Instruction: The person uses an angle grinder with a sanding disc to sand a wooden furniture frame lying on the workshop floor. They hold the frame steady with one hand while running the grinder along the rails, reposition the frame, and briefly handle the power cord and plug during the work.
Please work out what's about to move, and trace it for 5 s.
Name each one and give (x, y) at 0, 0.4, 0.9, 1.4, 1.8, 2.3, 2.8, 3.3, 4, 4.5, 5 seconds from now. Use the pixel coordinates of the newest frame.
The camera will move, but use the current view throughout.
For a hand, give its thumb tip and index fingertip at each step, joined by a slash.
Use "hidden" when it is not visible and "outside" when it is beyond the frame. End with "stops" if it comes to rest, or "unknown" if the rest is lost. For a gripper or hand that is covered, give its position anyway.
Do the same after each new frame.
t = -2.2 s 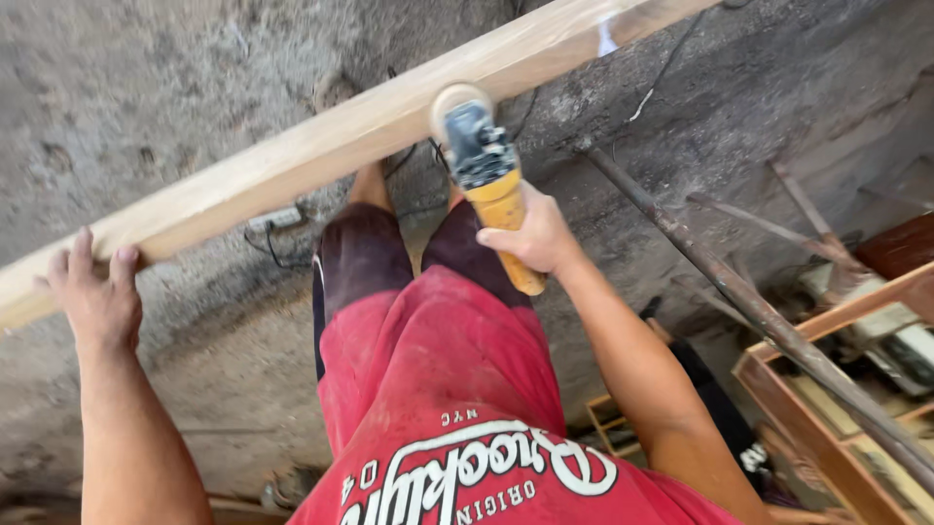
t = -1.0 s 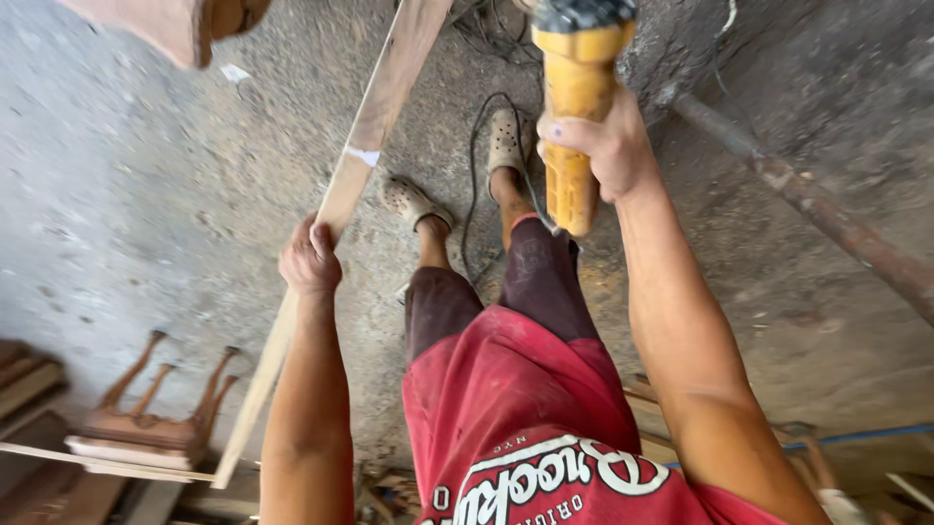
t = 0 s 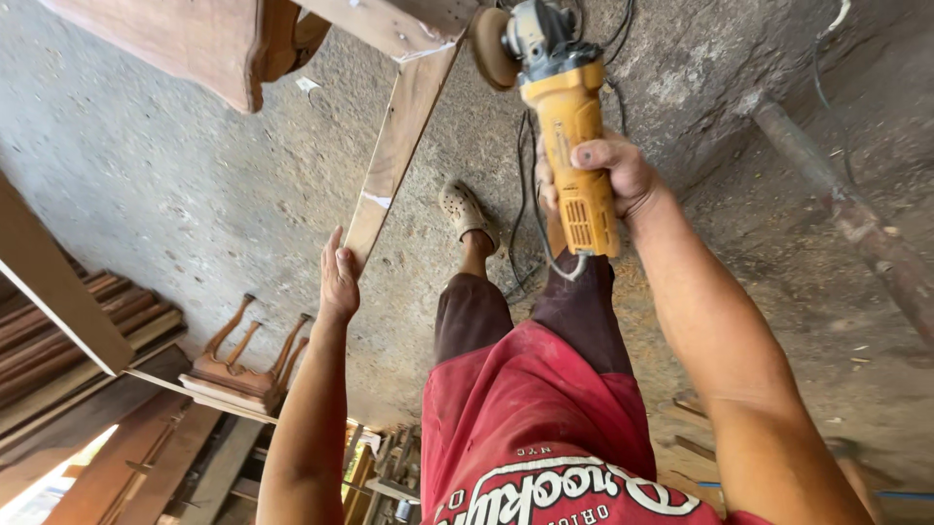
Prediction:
yellow corded angle grinder with sanding disc: (566, 114) (592, 117) (624, 80) (580, 34) (575, 44) (544, 28) (600, 75) (571, 76) (551, 134) (569, 132) (521, 28)
left hand: (342, 250)/(338, 230) (354, 249)/(357, 232) (372, 230)/(358, 208) (399, 187)/(374, 173) (397, 189)/(374, 177) (407, 184)/(381, 171) (413, 176)/(393, 159) (418, 171)/(397, 155) (414, 169)/(394, 153) stops
right hand: (582, 161)/(543, 152) (616, 169)/(570, 152) (640, 134)/(597, 122) (629, 64)/(577, 81) (617, 70)/(571, 94) (596, 52)/(555, 84) (632, 134)/(607, 80) (602, 136)/(588, 74) (557, 184)/(564, 117) (574, 186)/(572, 128) (551, 90)/(527, 86)

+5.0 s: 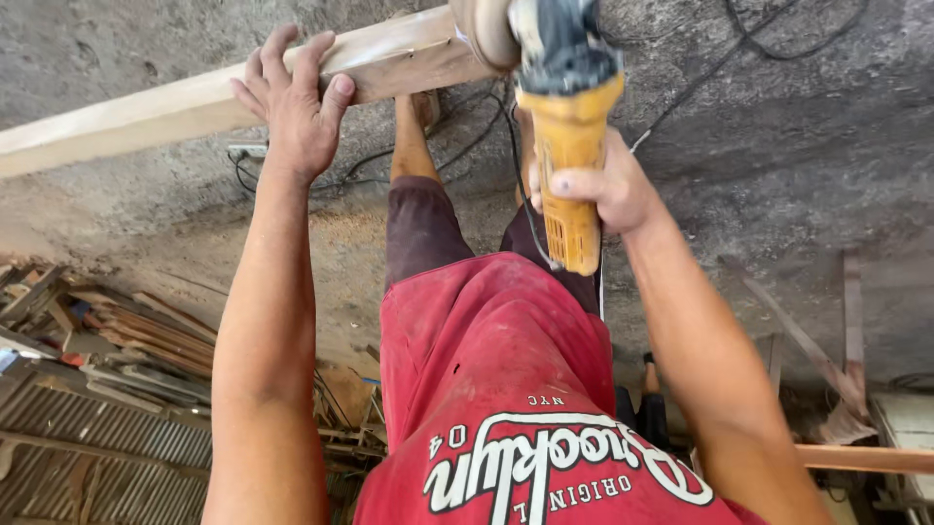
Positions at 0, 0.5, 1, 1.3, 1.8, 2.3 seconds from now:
yellow corded angle grinder with sanding disc: (569, 120) (579, 152) (569, 170) (554, 159) (570, 164) (437, 158)
left hand: (351, 77)/(332, 41) (343, 81)/(321, 41) (330, 82)/(310, 42) (330, 79)/(313, 43) (346, 65)/(343, 36) (187, 114)/(110, 76)
right hand: (564, 187)/(537, 148) (583, 218)/(547, 182) (575, 217)/(538, 192) (562, 203)/(523, 177) (537, 224)/(536, 191) (413, 203)/(432, 157)

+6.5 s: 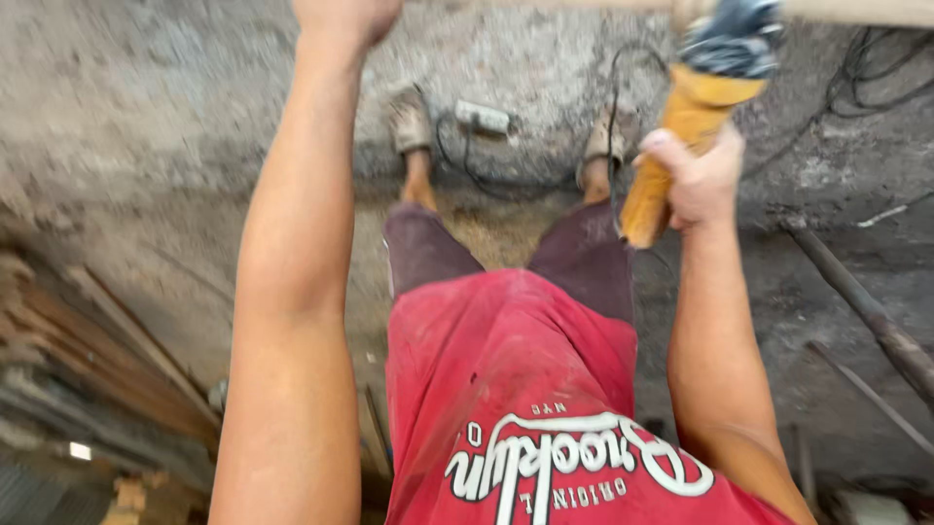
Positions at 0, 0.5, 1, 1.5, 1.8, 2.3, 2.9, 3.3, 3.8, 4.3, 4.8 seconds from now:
yellow corded angle grinder with sanding disc: (700, 99) (385, 81) (590, 90) (455, 94) (637, 110) (832, 166) (564, 95) (847, 139) (787, 126) (407, 107) (572, 137)
right hand: (659, 138)/(673, 115) (364, 116)/(388, 82) (544, 113)/(554, 109) (423, 124)/(450, 100) (597, 127)/(607, 115) (865, 142)/(851, 138) (547, 138)/(574, 105) (801, 166)/(807, 147) (731, 149)/(738, 134) (391, 146)/(423, 105) (542, 162)/(572, 116)

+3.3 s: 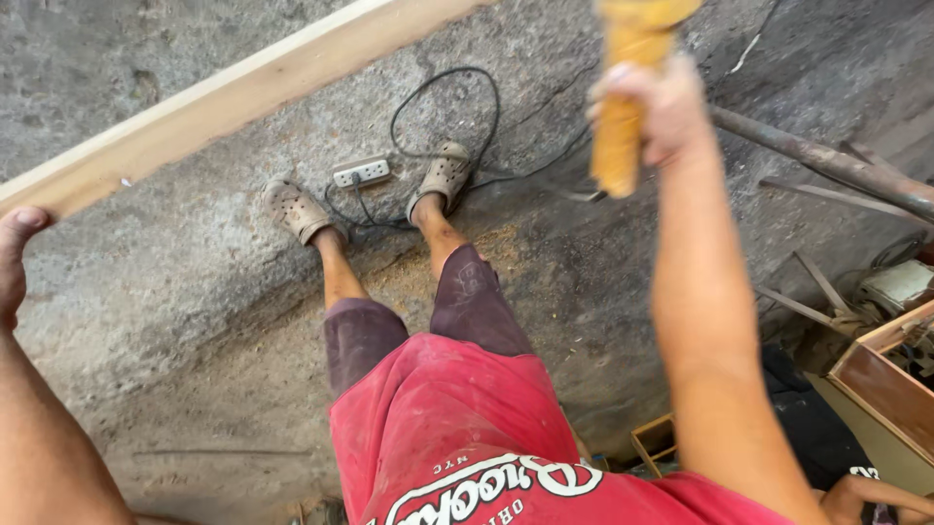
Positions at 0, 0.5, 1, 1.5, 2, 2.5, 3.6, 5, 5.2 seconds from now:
yellow corded angle grinder with sanding disc: (638, 36) (581, 56) (258, 226) (422, 162) (676, 44) (687, 118) (58, 302) (230, 206) (47, 309)
left hand: (52, 198)/(45, 199) (52, 195)/outside (52, 194)/outside (39, 211)/outside (14, 223)/outside (28, 216)/outside unknown
right hand: (617, 80)/(614, 59) (551, 100)/(551, 83) (266, 267)/(273, 214) (411, 197)/(410, 144) (649, 92)/(653, 50) (674, 115)/(666, 76) (74, 353)/(80, 302) (217, 251)/(237, 228) (59, 353)/(68, 302)

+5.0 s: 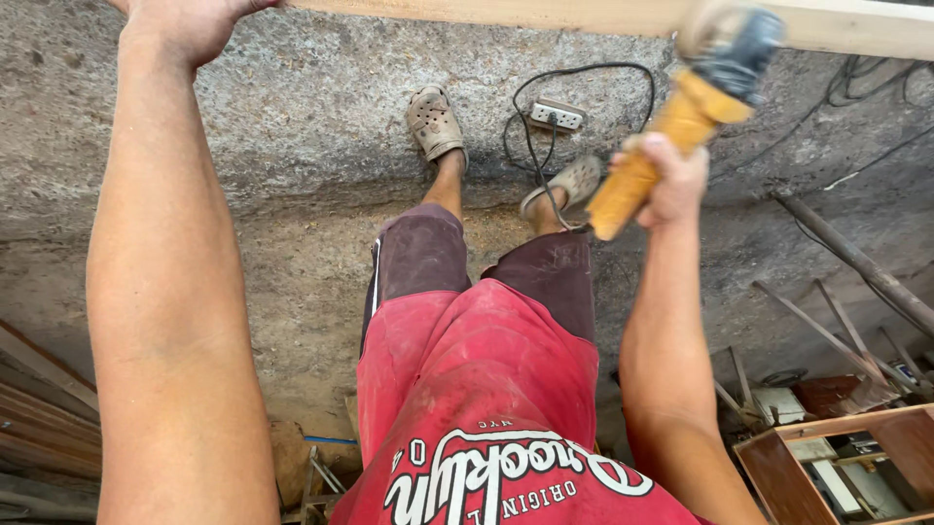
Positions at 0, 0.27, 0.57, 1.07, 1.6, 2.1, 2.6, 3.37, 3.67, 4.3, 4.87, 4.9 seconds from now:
yellow corded angle grinder with sanding disc: (698, 111) (459, 106) (601, 113) (665, 116) (710, 145) (657, 112) (669, 124) (606, 95) (881, 98) outside outside outside
right hand: (650, 139)/(650, 127) (448, 150)/(467, 109) (567, 144)/(580, 120) (615, 152)/(623, 131) (664, 182)/(668, 155) (610, 163)/(617, 140) (626, 167)/(630, 144) (592, 155)/(590, 136) (852, 138)/(833, 140) outside outside outside

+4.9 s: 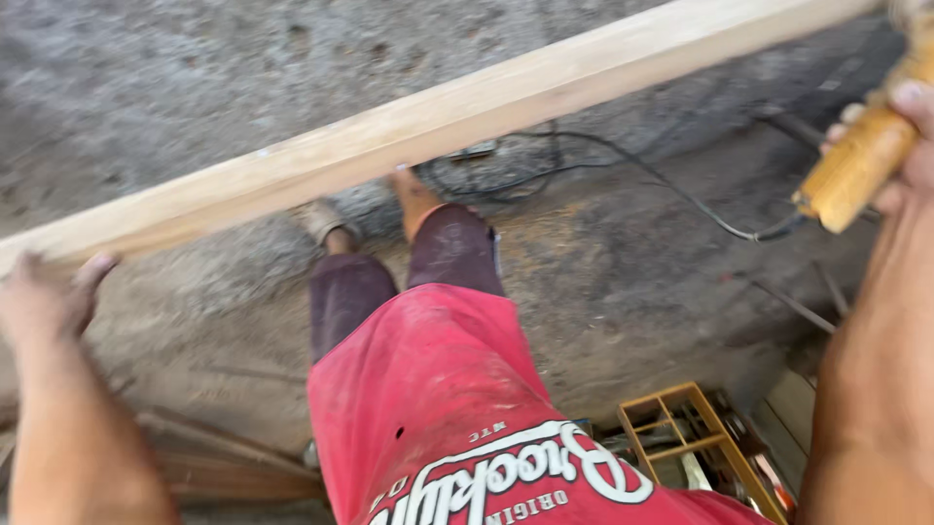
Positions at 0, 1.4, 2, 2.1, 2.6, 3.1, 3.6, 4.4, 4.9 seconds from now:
yellow corded angle grinder with sanding disc: (905, 99) (125, 312) (247, 267) (178, 287) (242, 273) (188, 292) (296, 273) (84, 324) (264, 271)
left hand: (121, 260)/(44, 264) outside outside outside outside outside outside outside outside
right hand: (905, 94)/(872, 102) (137, 349)/(141, 306) (227, 294)/(243, 274) (161, 318)/(178, 285) (221, 299)/(242, 273) (169, 321)/(191, 287) (268, 294)/(283, 273) (80, 358)/(106, 315) (240, 290)/(249, 276)

